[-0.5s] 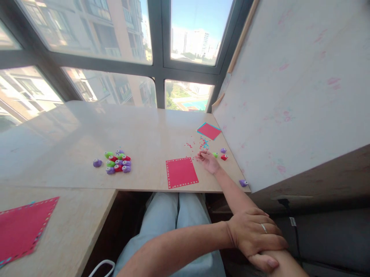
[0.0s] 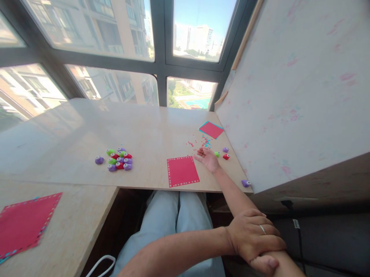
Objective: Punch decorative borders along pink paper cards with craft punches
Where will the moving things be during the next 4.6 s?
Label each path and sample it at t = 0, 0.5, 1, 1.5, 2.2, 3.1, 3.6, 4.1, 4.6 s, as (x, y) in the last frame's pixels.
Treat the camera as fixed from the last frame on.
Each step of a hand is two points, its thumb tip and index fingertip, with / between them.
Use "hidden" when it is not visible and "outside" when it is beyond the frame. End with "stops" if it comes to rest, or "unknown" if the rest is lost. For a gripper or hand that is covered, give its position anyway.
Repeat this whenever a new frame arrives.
purple craft punch: (246, 183) (246, 183) (246, 183) (246, 183) (246, 183) (246, 183) (246, 182) (242, 176) hidden
left hand: (286, 272)/(281, 247) outside/(273, 262) (249, 270)/(254, 249) (240, 264)/(244, 246) (215, 243)/(209, 238) unknown
right hand: (204, 149)/(202, 149) (205, 154)/(202, 159) (207, 156)/(205, 156) (206, 160)/(204, 154) (207, 162)/(207, 157) (223, 175)/(221, 172) (240, 188)/(245, 184) (238, 180)/(242, 174) (228, 162)/(230, 156)

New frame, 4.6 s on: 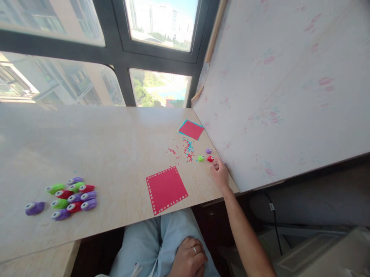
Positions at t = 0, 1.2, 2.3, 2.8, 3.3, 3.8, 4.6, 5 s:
red craft punch: (210, 159) (206, 167) (192, 169) (184, 170) stops
right hand: (213, 166)/(214, 159) (205, 170)/(208, 165) (191, 171)/(191, 166) (180, 174)/(183, 170) stops

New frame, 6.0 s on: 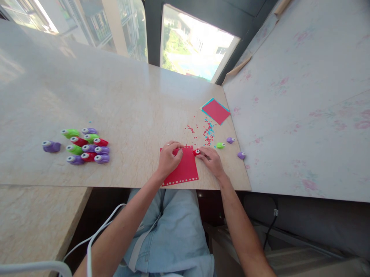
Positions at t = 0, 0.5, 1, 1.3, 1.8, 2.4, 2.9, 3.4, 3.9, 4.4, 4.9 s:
right hand: (198, 155)/(196, 150) (198, 158)/(196, 152) (197, 156)/(195, 151) (196, 158)/(194, 153) (196, 158)/(195, 151) (196, 157)/(194, 152) (196, 156)/(194, 151) (196, 157)/(197, 150) (196, 157)/(195, 151) (196, 157)/(195, 152) (200, 152)/(202, 159)

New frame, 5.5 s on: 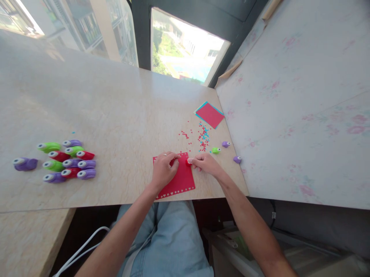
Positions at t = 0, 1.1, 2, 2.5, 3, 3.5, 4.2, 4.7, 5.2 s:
red craft punch: (189, 162) (189, 162) (189, 163) (192, 163) (195, 154) (124, 155) (99, 145) (88, 148) (88, 148)
right hand: (188, 159)/(194, 169) (188, 161)/(197, 170) (191, 160)/(194, 161) (191, 166)/(189, 161) (194, 157)/(194, 152) (124, 156)/(120, 154) (100, 149)/(102, 147) (98, 156)/(89, 151) (147, 147)/(143, 141)

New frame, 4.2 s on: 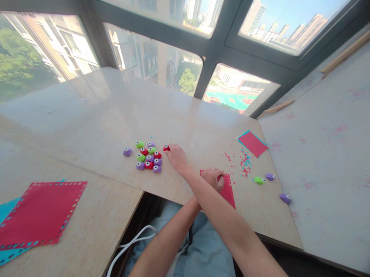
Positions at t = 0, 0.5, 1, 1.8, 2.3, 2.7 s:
green craft punch: (259, 180) (259, 180) (259, 180) (259, 178) (255, 184) (249, 182)
right hand: (166, 151)/(166, 151) (164, 156)/(159, 151) (207, 158)/(203, 153) (258, 177)/(258, 175) (256, 187)/(255, 177) (248, 184)/(250, 176)

